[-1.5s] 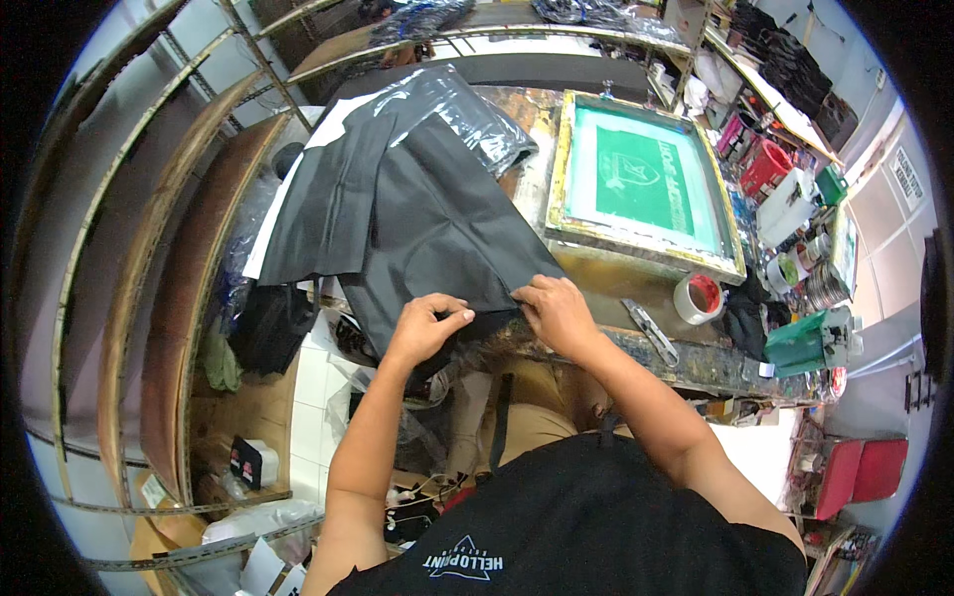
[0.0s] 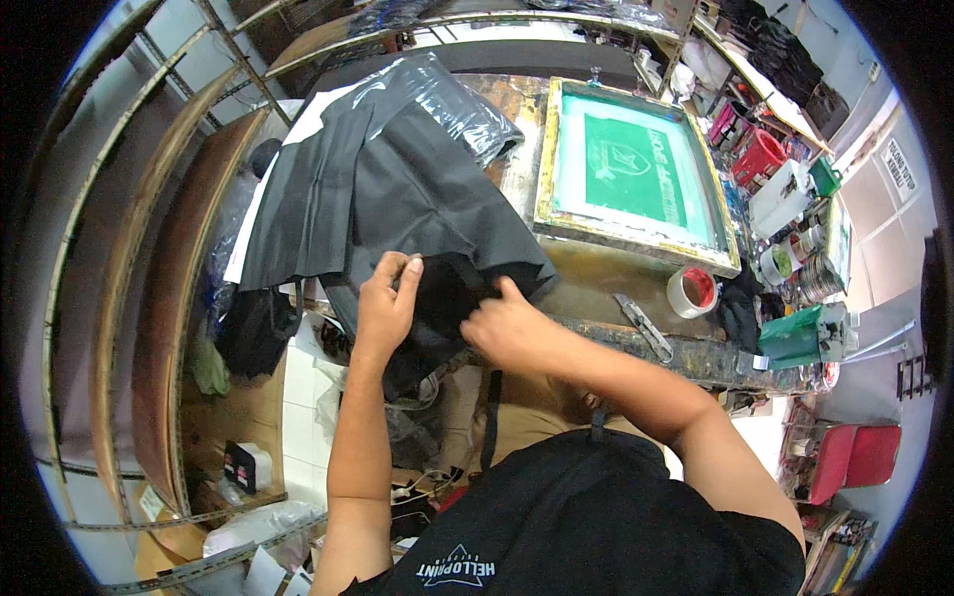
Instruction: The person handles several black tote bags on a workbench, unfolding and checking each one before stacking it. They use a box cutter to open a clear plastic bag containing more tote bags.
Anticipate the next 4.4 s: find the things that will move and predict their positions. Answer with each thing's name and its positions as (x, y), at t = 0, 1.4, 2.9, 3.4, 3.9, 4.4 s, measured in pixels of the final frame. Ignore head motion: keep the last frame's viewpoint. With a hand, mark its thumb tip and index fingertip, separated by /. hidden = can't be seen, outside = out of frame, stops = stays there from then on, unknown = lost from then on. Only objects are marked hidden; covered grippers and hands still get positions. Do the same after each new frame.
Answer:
black tote bag: (432, 231) (346, 235) (315, 200) (291, 214) stops
left hand: (416, 261)/(412, 265) (258, 222)/(249, 212) (259, 264)/(255, 269) (377, 283)/(363, 273) (473, 344)/(461, 324) (459, 318)/(455, 310)
right hand: (481, 340)/(481, 337) (499, 443)/(453, 405) (534, 386)/(527, 366) (520, 384)/(514, 364) (526, 375)/(521, 353) (521, 369)/(516, 348)

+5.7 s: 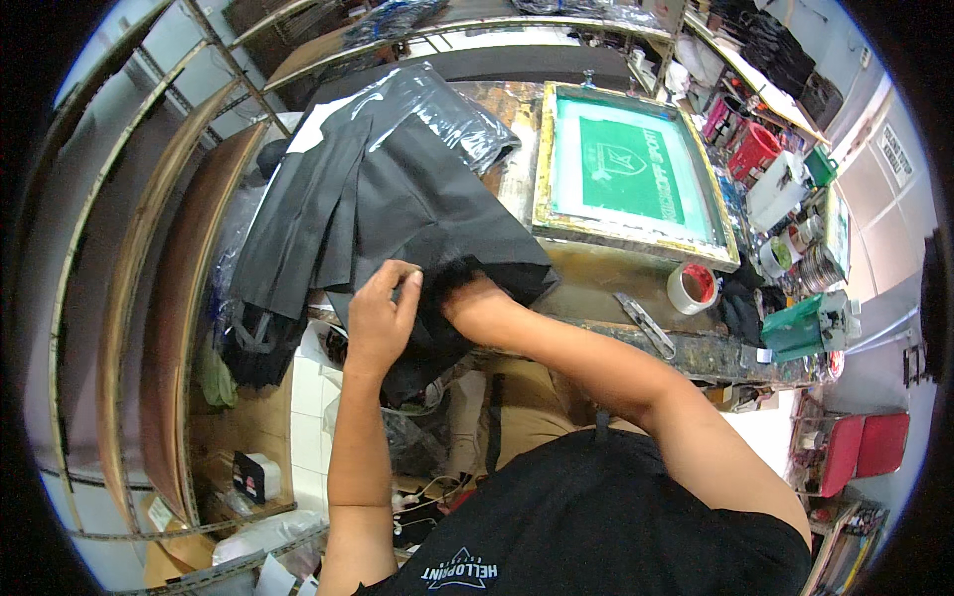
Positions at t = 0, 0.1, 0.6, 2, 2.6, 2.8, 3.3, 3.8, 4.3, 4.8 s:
black tote bag: (428, 231) (419, 243) (425, 284) (303, 221) (303, 237) stops
black tote bag: hidden hidden hidden (436, 252) (436, 252) (436, 252) (441, 242) (436, 236) (434, 230) (440, 246)
left hand: (417, 276)/(412, 276) (417, 291)/(411, 290) (363, 331)/(378, 342) (223, 219)/(220, 206) (486, 345)/(461, 319) (479, 346)/(462, 327) (427, 291)/(420, 296) (388, 248)/(378, 254) (413, 280)/(410, 270) (464, 345)/(457, 342)
right hand: (453, 318)/(450, 310) (492, 358)/(489, 351) (580, 408)/(591, 389) (540, 403)/(534, 378) (522, 381)/(516, 357) (522, 372)/(519, 350) (509, 369)/(504, 347) (442, 334)/(428, 307) (452, 311)/(456, 290) (511, 273)/(515, 297)

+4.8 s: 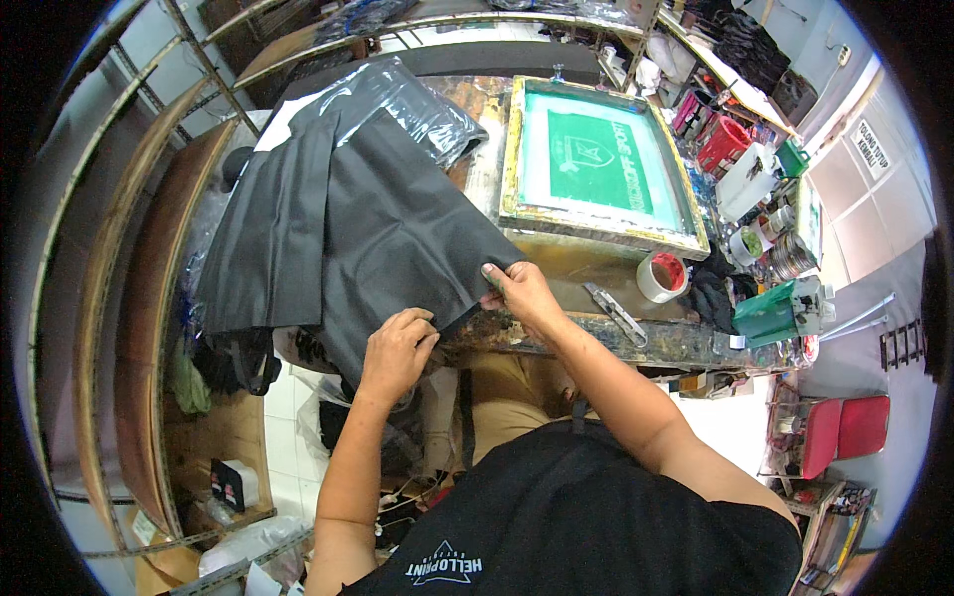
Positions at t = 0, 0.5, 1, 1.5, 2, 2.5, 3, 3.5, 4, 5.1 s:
left hand: (435, 338)/(428, 334) (474, 308)/(461, 292) (448, 292)/(444, 292) (453, 298)/(449, 294) (458, 294)/(453, 295) (397, 244)/(392, 249) (394, 203)/(387, 202) (379, 251)/(369, 236) (391, 265)/(375, 252) (333, 272)/(370, 259)
right hand: (481, 264)/(485, 288) (464, 269)/(478, 284) (453, 277)/(467, 284) (459, 290)/(458, 288) (468, 298)/(470, 290) (490, 304)/(500, 290) (422, 338)/(404, 310) (409, 298)/(392, 270) (517, 400)/(501, 385) (412, 321)/(402, 297)

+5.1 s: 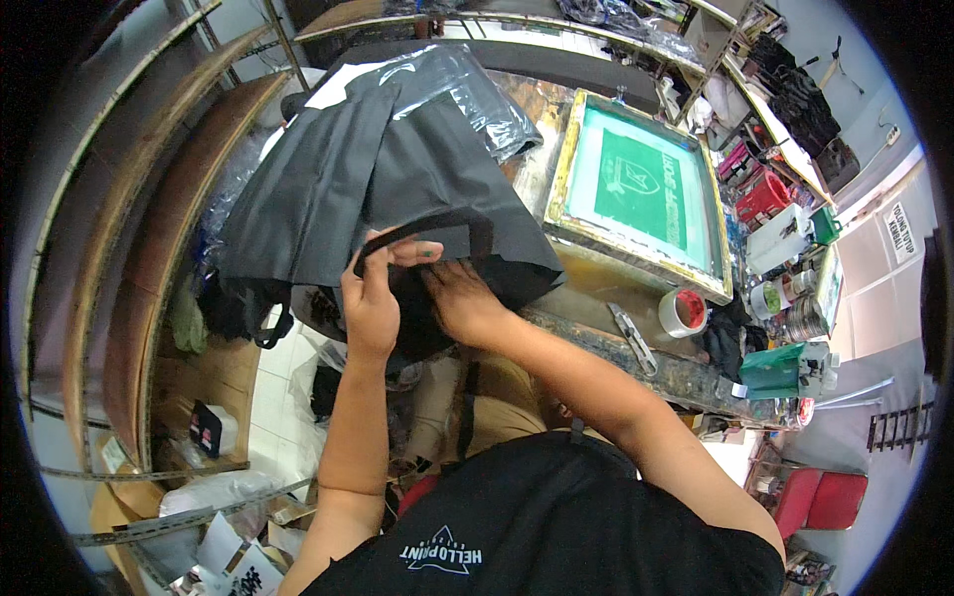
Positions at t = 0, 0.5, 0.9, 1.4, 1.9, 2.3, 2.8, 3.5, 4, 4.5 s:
black tote bag: (444, 209) (435, 216) (436, 234) (439, 263) (429, 267) (472, 293) (344, 203) (312, 189) stops
black tote bag: hidden hidden hidden hidden hidden (401, 128) (401, 128) (401, 128) (456, 220) (473, 203)
left hand: (374, 241)/(413, 235) (375, 263)/(412, 251) (470, 391)/(485, 351) (380, 357)/(351, 351) (378, 372)/(369, 361) (411, 388)/(395, 334) (237, 291)/(232, 258) (476, 342)/(461, 315) (450, 300)/(443, 305) (420, 250)/(412, 254)
right hand: (434, 305)/(428, 280) (448, 340)/(438, 327) (521, 393)/(515, 382) (516, 433)/(508, 414) (534, 317)/(554, 288) (601, 334)/(588, 298) (444, 237)/(443, 202) (547, 313)/(550, 298) (521, 340)/(518, 325) (452, 329)/(444, 300)

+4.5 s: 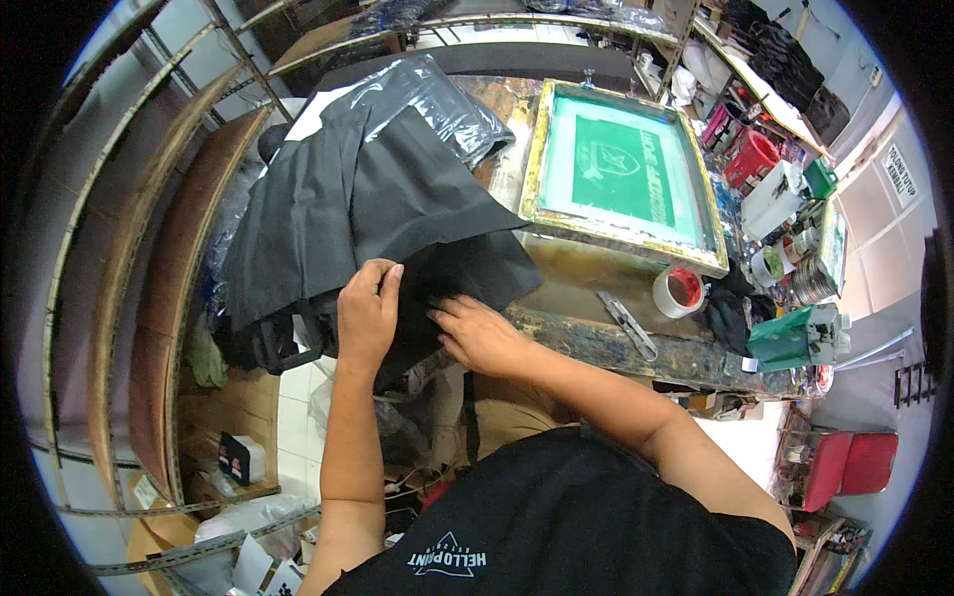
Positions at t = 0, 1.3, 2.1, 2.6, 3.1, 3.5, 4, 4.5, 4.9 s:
black tote bag: (432, 216) (443, 225) (457, 211) (446, 212) (431, 208) (429, 225) (437, 234) (446, 318) (459, 326)
left hand: (397, 267)/(391, 272) (469, 304)/(462, 286) (430, 265)/(428, 267) (411, 218)/(406, 214) (427, 254)/(423, 246) (386, 278)/(374, 269) (386, 309)/(361, 292) (355, 369)/(341, 367) (405, 394)/(397, 368)
right hand: (444, 338)/(434, 311) (476, 285)/(468, 299) (488, 299)/(497, 298) (432, 337)/(428, 315) (389, 275)/(383, 257) (442, 335)/(436, 321) (501, 400)/(485, 391) (476, 470)/(462, 460) (472, 480)/(457, 463)

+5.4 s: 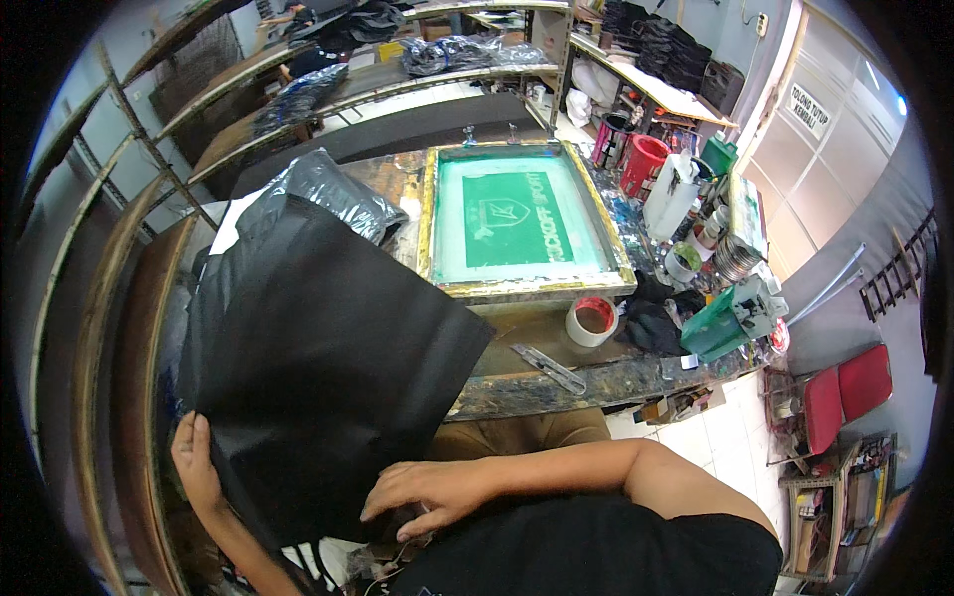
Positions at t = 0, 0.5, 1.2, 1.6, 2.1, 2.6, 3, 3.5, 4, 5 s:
black tote bag: (328, 365) (236, 323) (226, 346) stops
black tote bag: (309, 349) (309, 349) (309, 349) (309, 349) (333, 340) (333, 346) (308, 347) (310, 335) (304, 331) (334, 377)
left hand: (197, 418)/(199, 409) (153, 344)/(155, 344) (211, 352)/(193, 346) (387, 423)/(373, 404) (363, 400)/(365, 397) (353, 392)/(355, 389) (330, 387)/(331, 378) (346, 395)/(344, 382) (342, 391)/(344, 386) (329, 465)/(311, 472)
right hand: (405, 537)/(367, 516) (443, 464)/(429, 444) (433, 418)/(424, 401) (444, 420)/(442, 405) (412, 439)/(407, 424) (406, 447)/(396, 431) (372, 412)/(358, 382) (349, 372)/(350, 360) (428, 449)/(423, 442) (472, 499)/(461, 497)

